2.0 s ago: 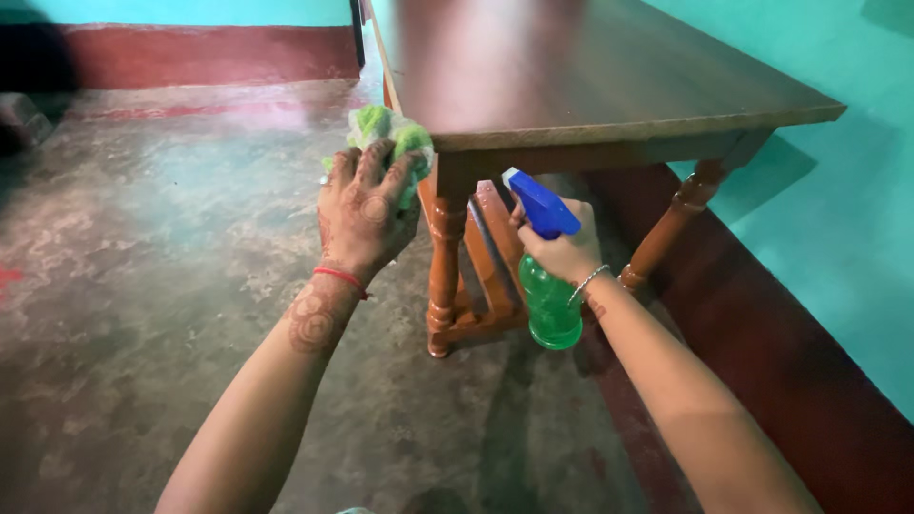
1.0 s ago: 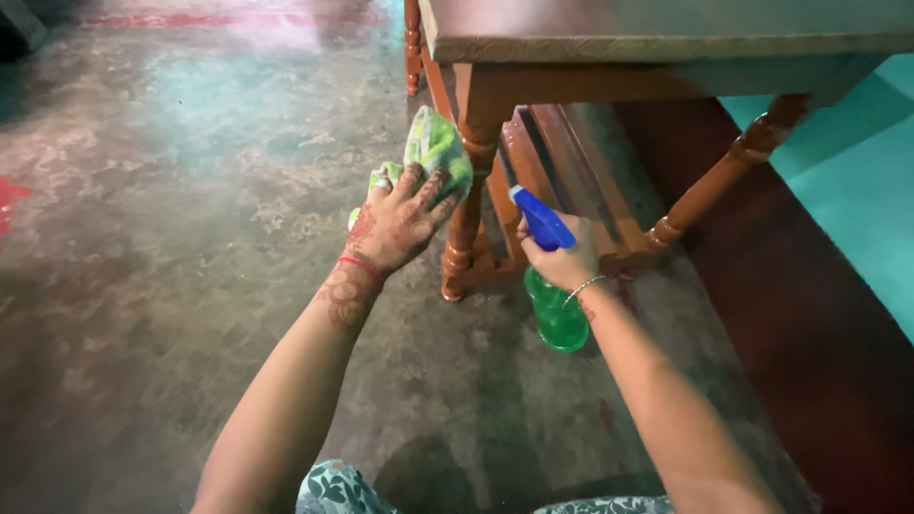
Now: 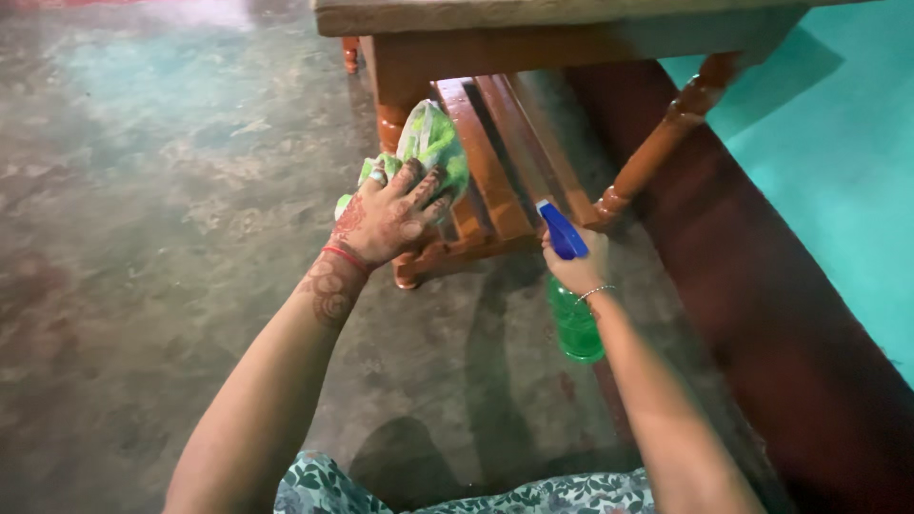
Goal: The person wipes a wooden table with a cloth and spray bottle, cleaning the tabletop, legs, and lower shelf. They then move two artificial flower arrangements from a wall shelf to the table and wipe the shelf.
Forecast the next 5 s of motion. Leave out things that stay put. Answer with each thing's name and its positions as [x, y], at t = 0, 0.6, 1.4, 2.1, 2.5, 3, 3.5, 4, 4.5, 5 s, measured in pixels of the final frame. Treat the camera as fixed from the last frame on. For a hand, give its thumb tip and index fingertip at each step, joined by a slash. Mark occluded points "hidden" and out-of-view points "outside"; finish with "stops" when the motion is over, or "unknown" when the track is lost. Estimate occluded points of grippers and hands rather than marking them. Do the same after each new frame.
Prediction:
green and white cloth: [418, 160] [492, 155] [565, 151] [600, 191] [689, 252] [718, 318] [691, 338] [687, 340] [663, 284] [678, 171]
green spray bottle with blue nozzle: [573, 290] [678, 302] [851, 281] [831, 327] [830, 390] [817, 436] [747, 439] [773, 452] [788, 422] [788, 422]
left hand: [418, 217]/[442, 198] [485, 215]/[518, 191] [531, 233]/[591, 194] [580, 250]/[618, 231] [667, 303]/[703, 286] [699, 368]/[735, 352] [671, 385]/[703, 376] [670, 390]/[702, 379] [643, 330]/[677, 319] [642, 270]/[696, 209]
right hand: [546, 242]/[547, 235] [634, 239]/[639, 232] [796, 170]/[798, 170] [782, 237]/[789, 225] [764, 294]/[783, 293] [735, 360]/[769, 359] [687, 396]/[723, 389] [702, 415]/[780, 398] [725, 442]/[773, 364] [750, 310]/[805, 259]

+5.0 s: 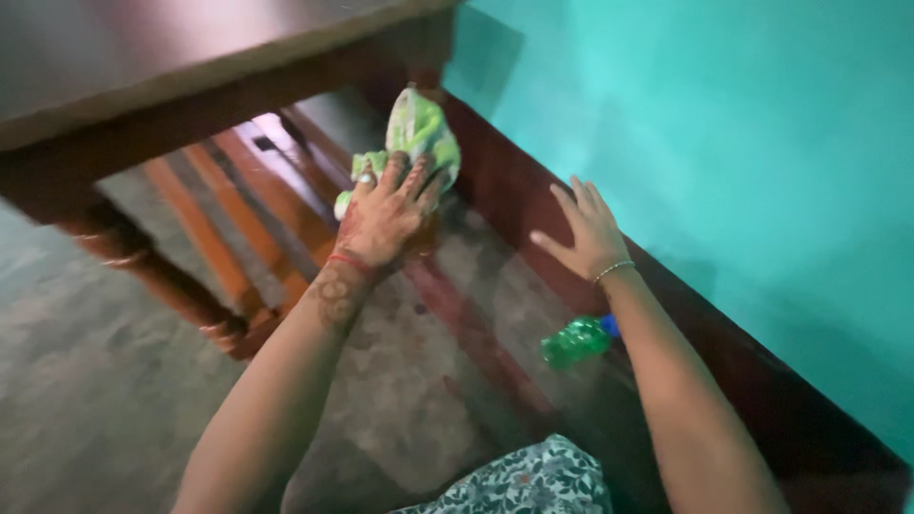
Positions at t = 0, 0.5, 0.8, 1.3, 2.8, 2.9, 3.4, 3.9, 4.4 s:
green and white cloth: [411, 147] [328, 78] [273, 53] [168, 25] [282, 15] [282, 20] [285, 36] [357, 17] outside
left hand: [424, 238]/[440, 173] [302, 71]/[325, 57] [237, 42]/[227, 2] outside [79, 8]/[81, 62] [84, 22]/[82, 42] [217, 9]/[191, 5] [254, 9]/[235, 11] [264, 8]/[249, 12]
right hand: [533, 238]/[556, 183] [327, 104]/[339, 25] [275, 77]/outside [188, 92]/[120, 42] [289, 65]/[240, 10] [278, 67]/[232, 15] [289, 82]/[247, 33] [358, 63]/[318, 17] [423, 38]/outside

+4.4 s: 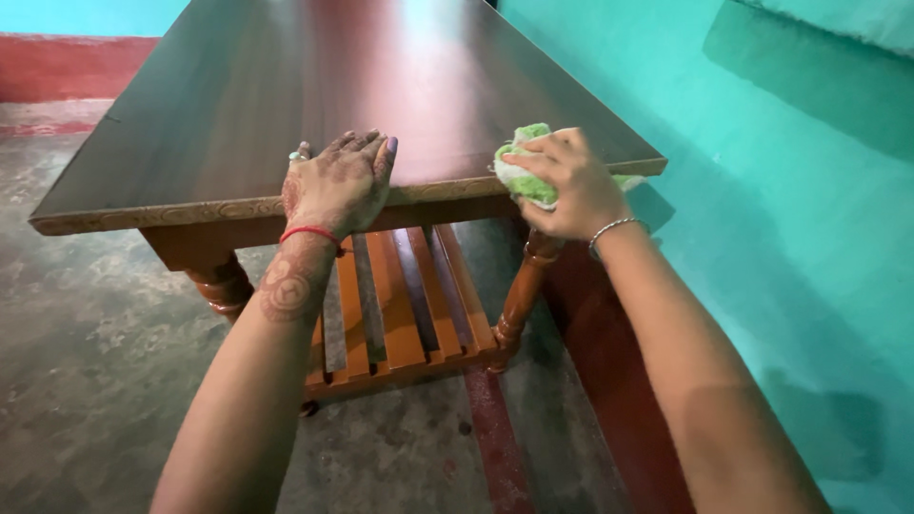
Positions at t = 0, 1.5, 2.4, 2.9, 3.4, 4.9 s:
green and white cloth: [537, 166] [648, 183] [507, 209] [440, 217] [365, 166] [171, 208]
left hand: [393, 148]/[384, 140] [397, 150]/[384, 134] [422, 186]/[410, 154] [434, 219]/[427, 172] [389, 204]/[386, 150] [174, 232]/[214, 205]
right hand: [524, 203]/[504, 160] [639, 169]/[674, 135] [512, 186]/[542, 177] [453, 189]/[471, 170] [424, 163]/[424, 140] [334, 188]/[340, 147]

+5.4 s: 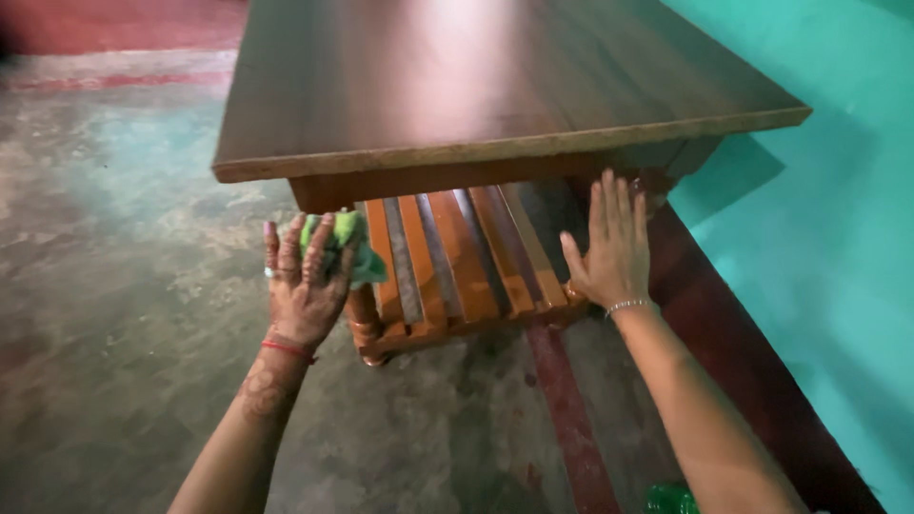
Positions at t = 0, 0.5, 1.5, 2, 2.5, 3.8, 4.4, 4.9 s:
green and white cloth: [333, 246] [544, 302] [570, 215] [585, 207] [633, 197] [681, 239] [672, 245] [653, 243]
left hand: [338, 262]/[352, 235] [536, 313]/[522, 248] [532, 174]/[534, 150] [512, 175]/[519, 153] [509, 168]/[519, 151] [568, 213]/[571, 176] [592, 158]/[611, 125] [618, 236]/[631, 212]
right hand: [564, 235]/[601, 183] [547, 346]/[565, 252] [542, 248]/[531, 240] [572, 231]/[568, 233] [633, 227]/[616, 210] [655, 220]/[761, 186] [670, 217]/[717, 209] [655, 217]/[673, 209]

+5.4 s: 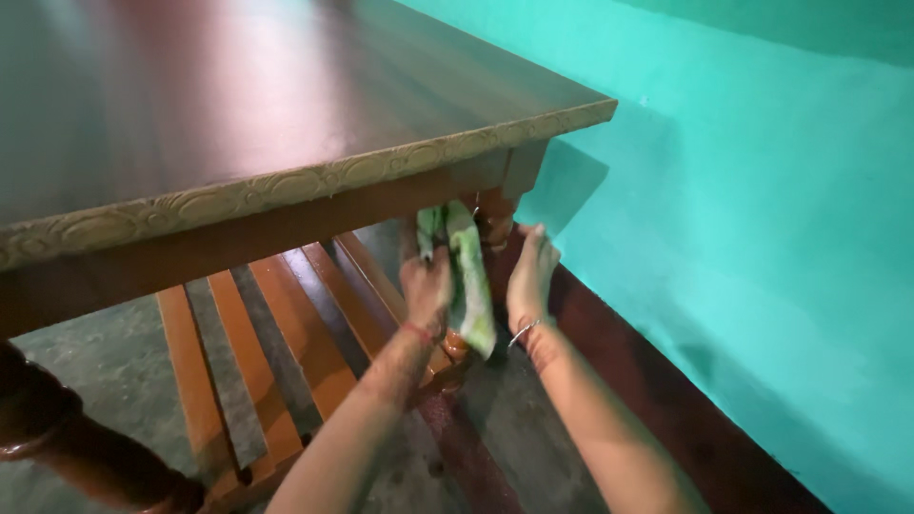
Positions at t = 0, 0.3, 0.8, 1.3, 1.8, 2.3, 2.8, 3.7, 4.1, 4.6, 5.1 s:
green and white cloth: [460, 264] [470, 256] [466, 233] [455, 248] [453, 240] [435, 281] [441, 248] [533, 274] [502, 261] [484, 286] [483, 256]
left hand: [445, 244]/[430, 229] [491, 229]/[454, 197] [487, 259]/[460, 208] [452, 240]/[448, 212] [462, 274]/[448, 218] [432, 280]/[431, 249] [457, 295]/[436, 239] [465, 269]/[469, 254] [487, 292]/[470, 260] [463, 319]/[454, 300] [456, 259]/[440, 237]
right hand: [542, 227]/[525, 226] [527, 204]/[502, 198] [528, 204]/[487, 203] [520, 210]/[502, 205] [508, 223]/[503, 215] [507, 226]/[491, 210] [495, 231]/[490, 210] [538, 272]/[567, 251] [511, 254]/[535, 231] [487, 282]/[510, 257] [506, 270]/[533, 245]

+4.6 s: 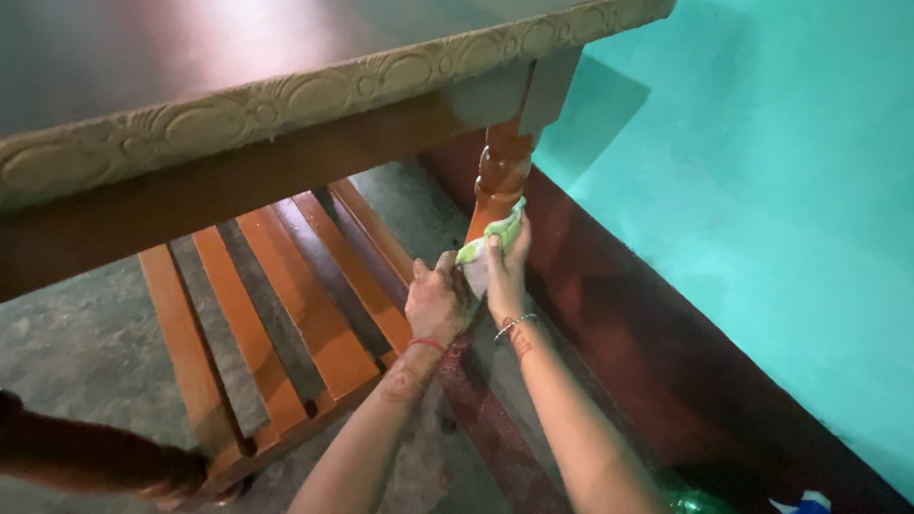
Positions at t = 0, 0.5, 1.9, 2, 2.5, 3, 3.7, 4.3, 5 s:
green and white cloth: [490, 243] [490, 209] [477, 303] [478, 303] [502, 309] [477, 316] [473, 295] [509, 339] [478, 335]
left hand: [465, 278]/[455, 257] [459, 213]/[440, 186] [473, 317]/[463, 293] [476, 318]/[467, 293] [460, 310]/[438, 284] [448, 350]/[442, 302] [433, 330]/[426, 288] [438, 335]/[436, 298] [432, 337]/[436, 303]
right hand: [493, 238]/[519, 209] [517, 226]/[549, 196] [499, 301]/[501, 281] [501, 302]/[499, 284] [519, 296]/[543, 279] [468, 301]/[480, 280] [451, 304]/[438, 280] [499, 343]/[485, 322] [491, 284]/[480, 275]

